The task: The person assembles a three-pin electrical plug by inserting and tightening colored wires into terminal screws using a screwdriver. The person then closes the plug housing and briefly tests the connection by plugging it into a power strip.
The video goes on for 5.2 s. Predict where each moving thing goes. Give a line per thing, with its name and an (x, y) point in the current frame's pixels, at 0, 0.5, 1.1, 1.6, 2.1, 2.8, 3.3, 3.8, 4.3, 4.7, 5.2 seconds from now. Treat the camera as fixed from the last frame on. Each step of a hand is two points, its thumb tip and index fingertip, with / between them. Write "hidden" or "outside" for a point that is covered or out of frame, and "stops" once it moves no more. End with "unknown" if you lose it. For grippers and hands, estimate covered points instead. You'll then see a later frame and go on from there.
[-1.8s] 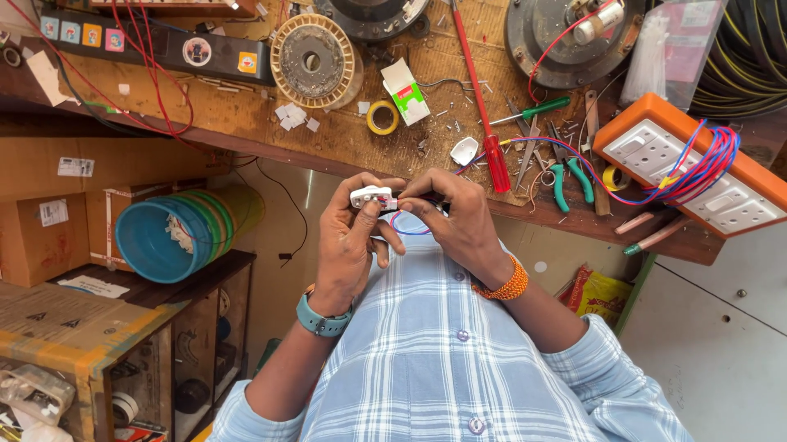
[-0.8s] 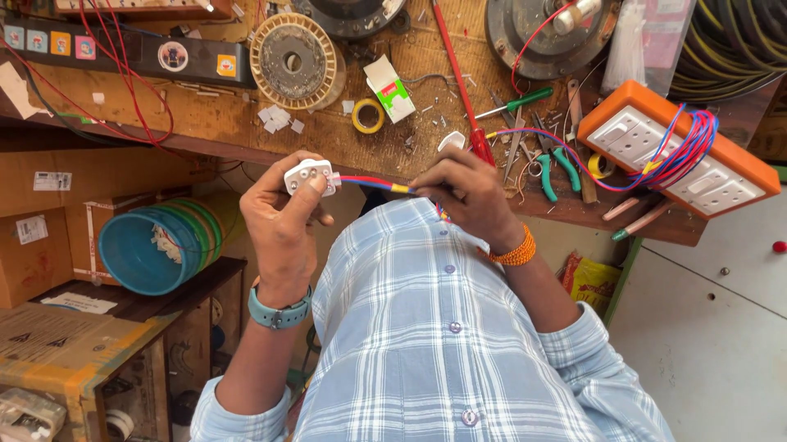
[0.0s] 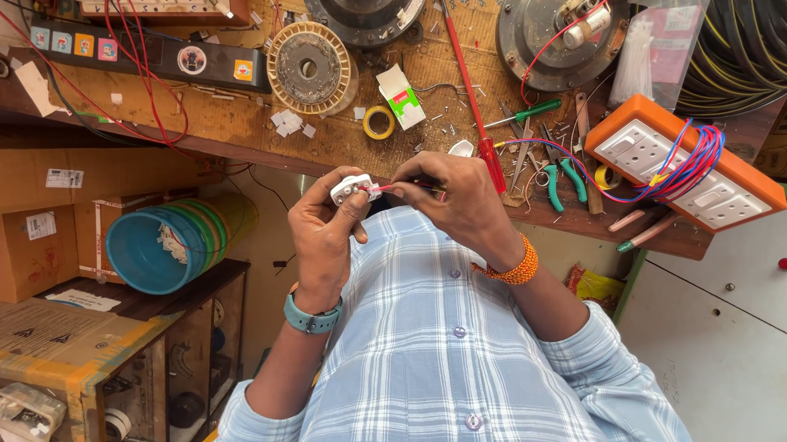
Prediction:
white three-pin plug base: (354, 189) (357, 193) (367, 188) (361, 187) (372, 195) (388, 189) (386, 197) (395, 189) (403, 195) (404, 197) (393, 194)
red and blue wire lead: (387, 187) (392, 190) (428, 179) (430, 183) (397, 197) (413, 188) (407, 196) (494, 179) (498, 183) (503, 189) (452, 172)
left hand: (364, 194)/(360, 171) (367, 195)/(365, 175) (375, 189)/(373, 169) (371, 189)/(369, 170) (382, 199)/(378, 174) (401, 194)/(398, 174) (395, 199)/(398, 184) (385, 187)/(399, 175) (389, 181)/(408, 182) (404, 206)/(411, 187) (397, 189)/(405, 184)
right hand: (392, 191)/(398, 179) (399, 195)/(396, 183) (436, 194)/(432, 168) (424, 197)/(417, 169) (401, 201)/(402, 190) (415, 195)/(417, 181) (408, 199)/(410, 186) (408, 193)/(407, 180) (415, 182)/(416, 167) (416, 188)/(416, 169) (459, 168)/(457, 153)

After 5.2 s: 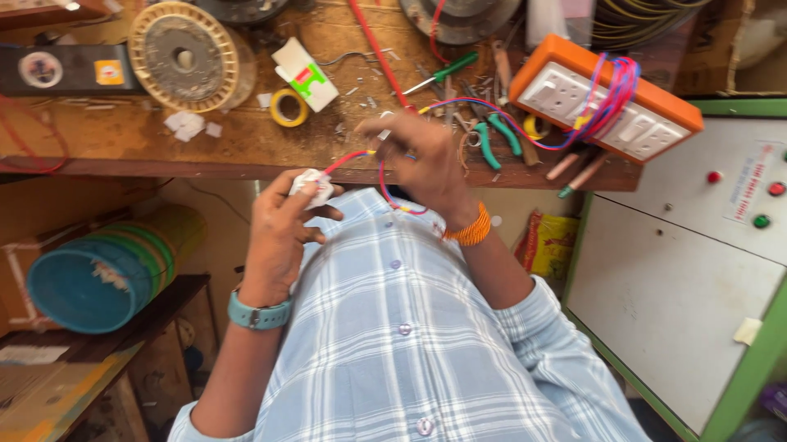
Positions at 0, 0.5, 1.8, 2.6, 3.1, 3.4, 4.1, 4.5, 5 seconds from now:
white three-pin plug base: (311, 188) (323, 181) (340, 175) (329, 177) (325, 180) (310, 180) (304, 178) (294, 175) (313, 169)
green-handled screwdriver: (440, 76) (433, 72) (389, 195) (469, 158) (475, 142) (461, 126) (400, 93) (392, 97) (362, 149)
red and blue wire lead: (370, 152) (384, 151) (396, 146) (397, 156) (393, 164) (380, 165) (372, 164) (361, 157) (404, 202)
left hand: (313, 182)/(324, 174) (299, 172)/(331, 159) (321, 162)/(348, 155) (336, 175)/(347, 156) (338, 177)/(345, 165) (322, 177)/(330, 168) (314, 177)/(318, 168) (304, 169)/(307, 161) (325, 164)/(325, 155)
right hand: (376, 147)/(369, 131) (440, 77)/(426, 60) (387, 203)/(391, 187) (487, 149)/(472, 149) (480, 156)/(462, 141) (427, 112)/(430, 105) (392, 85)/(378, 75) (385, 82)/(380, 77) (332, 160)/(335, 147)

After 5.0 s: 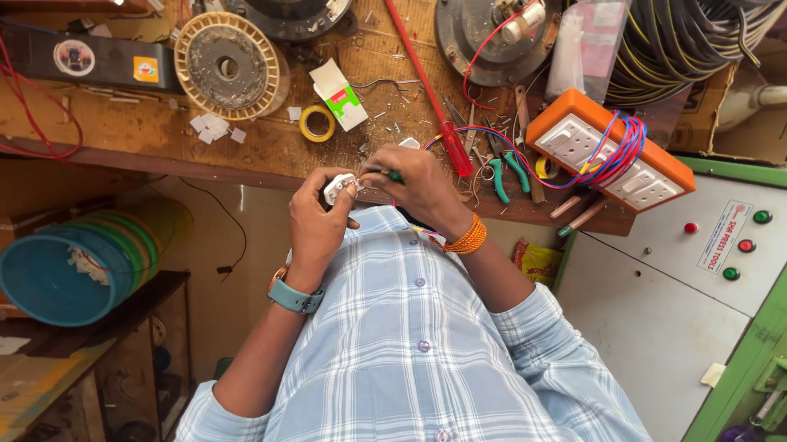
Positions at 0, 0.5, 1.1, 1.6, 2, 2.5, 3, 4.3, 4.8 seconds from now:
white three-pin plug base: (339, 188) (342, 190) (344, 193) (346, 195) (346, 193) (350, 192) (342, 191) (354, 162) (351, 158)
green-handled screwdriver: (392, 174) (385, 183) (377, 186) (388, 179) (392, 180) (397, 182) (390, 175) (421, 189) (414, 180)
red and blue wire lead: (424, 228) (426, 146) (427, 144) (424, 147) (420, 148) (423, 146) (426, 145) (418, 165) (421, 160)
left hand: (353, 185)/(353, 175) (356, 190)/(354, 177) (354, 193)/(356, 175) (357, 194)/(356, 182) (357, 190)/(355, 177) (362, 195)/(358, 181) (354, 187)/(354, 181) (368, 162)/(368, 153) (364, 156)/(365, 146)
right hand: (362, 182)/(366, 170) (365, 190)/(365, 175) (370, 191)/(362, 177) (363, 192)/(373, 181) (369, 188)/(372, 179) (371, 186)/(380, 179) (364, 175)/(366, 172) (423, 203)/(439, 194) (416, 193)/(432, 184)

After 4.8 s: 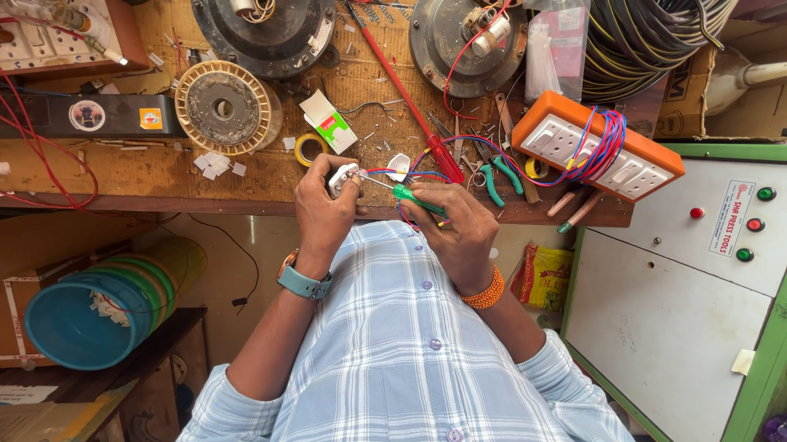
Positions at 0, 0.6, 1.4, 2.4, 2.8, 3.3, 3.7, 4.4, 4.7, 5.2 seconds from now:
white three-pin plug base: (343, 178) (353, 188) (337, 182) (362, 190) (359, 184) (363, 188) (357, 183) (348, 185) (372, 192) (364, 181)
green-handled screwdriver: (402, 192) (401, 197) (392, 198) (430, 195) (459, 175) (431, 190) (410, 195) (400, 189) (409, 188) (445, 199)
red and blue wire lead: (409, 173) (388, 181) (380, 174) (398, 184) (417, 189) (402, 203) (398, 199) (382, 179) (403, 215) (401, 200)
left hand: (355, 175)/(355, 166) (365, 186)/(364, 179) (349, 179)/(349, 169) (374, 189)/(374, 179) (372, 184)/(373, 174) (375, 187)/(378, 178) (369, 182)/(371, 175) (361, 181)/(362, 172) (382, 191)/(381, 181) (379, 180)/(380, 168)
right hand: (405, 204)/(419, 193) (394, 211)/(409, 188) (396, 209)/(400, 191) (405, 207)/(396, 190) (450, 177)/(484, 150) (416, 194)/(441, 170) (398, 204)/(425, 188) (398, 200)/(416, 193) (393, 197)/(406, 173) (432, 207)/(464, 201)

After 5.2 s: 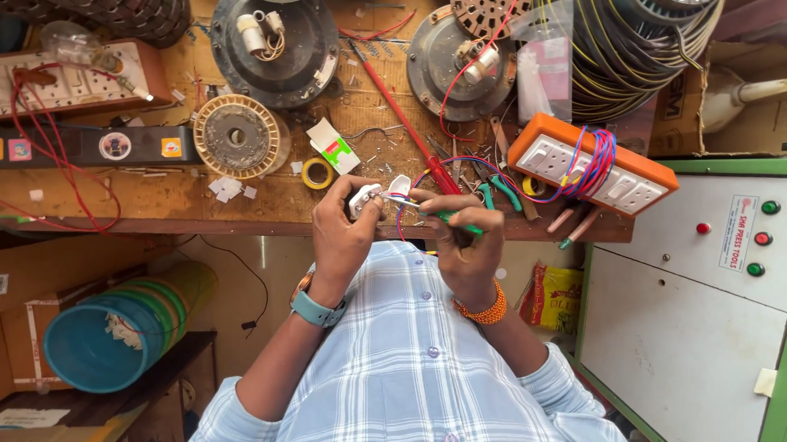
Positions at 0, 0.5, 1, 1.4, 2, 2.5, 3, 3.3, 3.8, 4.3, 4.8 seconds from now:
white three-pin plug base: (364, 199) (360, 203) (354, 212) (339, 202) (346, 201) (342, 204) (339, 203) (330, 205) (335, 208) (342, 204) (356, 207)
green-handled screwdriver: (439, 214) (410, 213) (410, 220) (404, 222) (402, 224) (388, 219) (400, 235) (390, 232) (395, 239) (387, 225) (412, 240)
red and blue wire lead: (400, 216) (400, 220) (392, 208) (389, 194) (392, 190) (386, 185) (391, 181) (385, 194) (389, 199) (390, 188) (404, 185)
left hand: (378, 198)/(379, 186) (373, 200)/(374, 191) (367, 209)/(367, 201) (353, 198)/(352, 190) (356, 201)/(352, 188) (348, 207)/(347, 188) (351, 199)/(346, 184) (344, 202)/(337, 187) (348, 205)/(345, 192) (344, 207)/(349, 188) (352, 213)/(366, 186)
right hand: (427, 221)/(456, 214) (414, 231)/(424, 228) (400, 229)/(424, 212) (408, 236)/(419, 227) (407, 235)/(401, 211) (405, 240)/(393, 213) (393, 242)/(392, 220) (388, 240)/(383, 212) (391, 246)/(388, 216) (393, 245)/(389, 213) (407, 245)/(403, 225)

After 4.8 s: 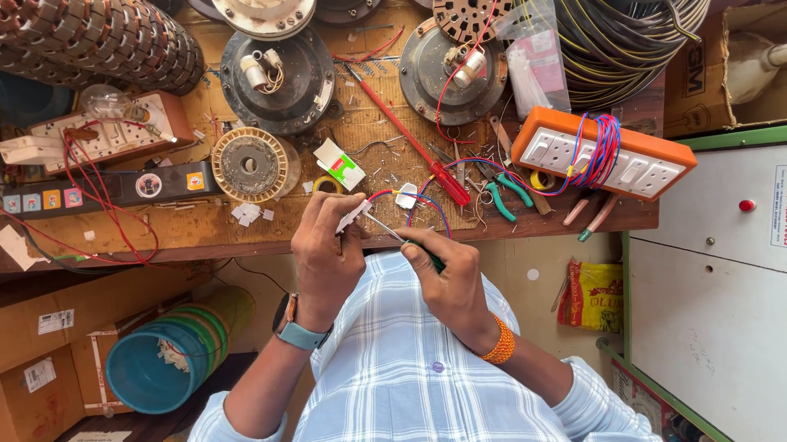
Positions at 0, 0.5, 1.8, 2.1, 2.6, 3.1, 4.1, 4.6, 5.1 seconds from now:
white three-pin plug base: (353, 216) (348, 209) (332, 234) (334, 240) (307, 218) (334, 221) (364, 248) (360, 233) (356, 211)
white plug cover: (406, 195) (406, 195) (402, 196) (406, 187) (446, 288) (439, 248) (388, 241) (372, 229) (360, 203)
green-handled screwdriver: (408, 243) (402, 244) (446, 137) stops
red and blue wire lead: (396, 192) (399, 190) (398, 233) (398, 232) (374, 228) (394, 241) (406, 257) (412, 265) (396, 254)
left hand: (351, 222)/(359, 196) (354, 209)/(357, 193) (345, 248)/(340, 212) (347, 262)/(339, 219) (303, 239)/(316, 196) (330, 242)/(349, 203) (381, 282)/(370, 225) (381, 262)/(371, 214) (364, 216)/(364, 211)
right hand: (405, 248)/(401, 230) (414, 235)/(388, 243) (395, 218)/(384, 191) (399, 196)/(393, 169) (461, 302)/(455, 280) (437, 272)/(433, 222) (390, 266)/(390, 212) (379, 251)/(385, 203) (367, 230)/(365, 190)

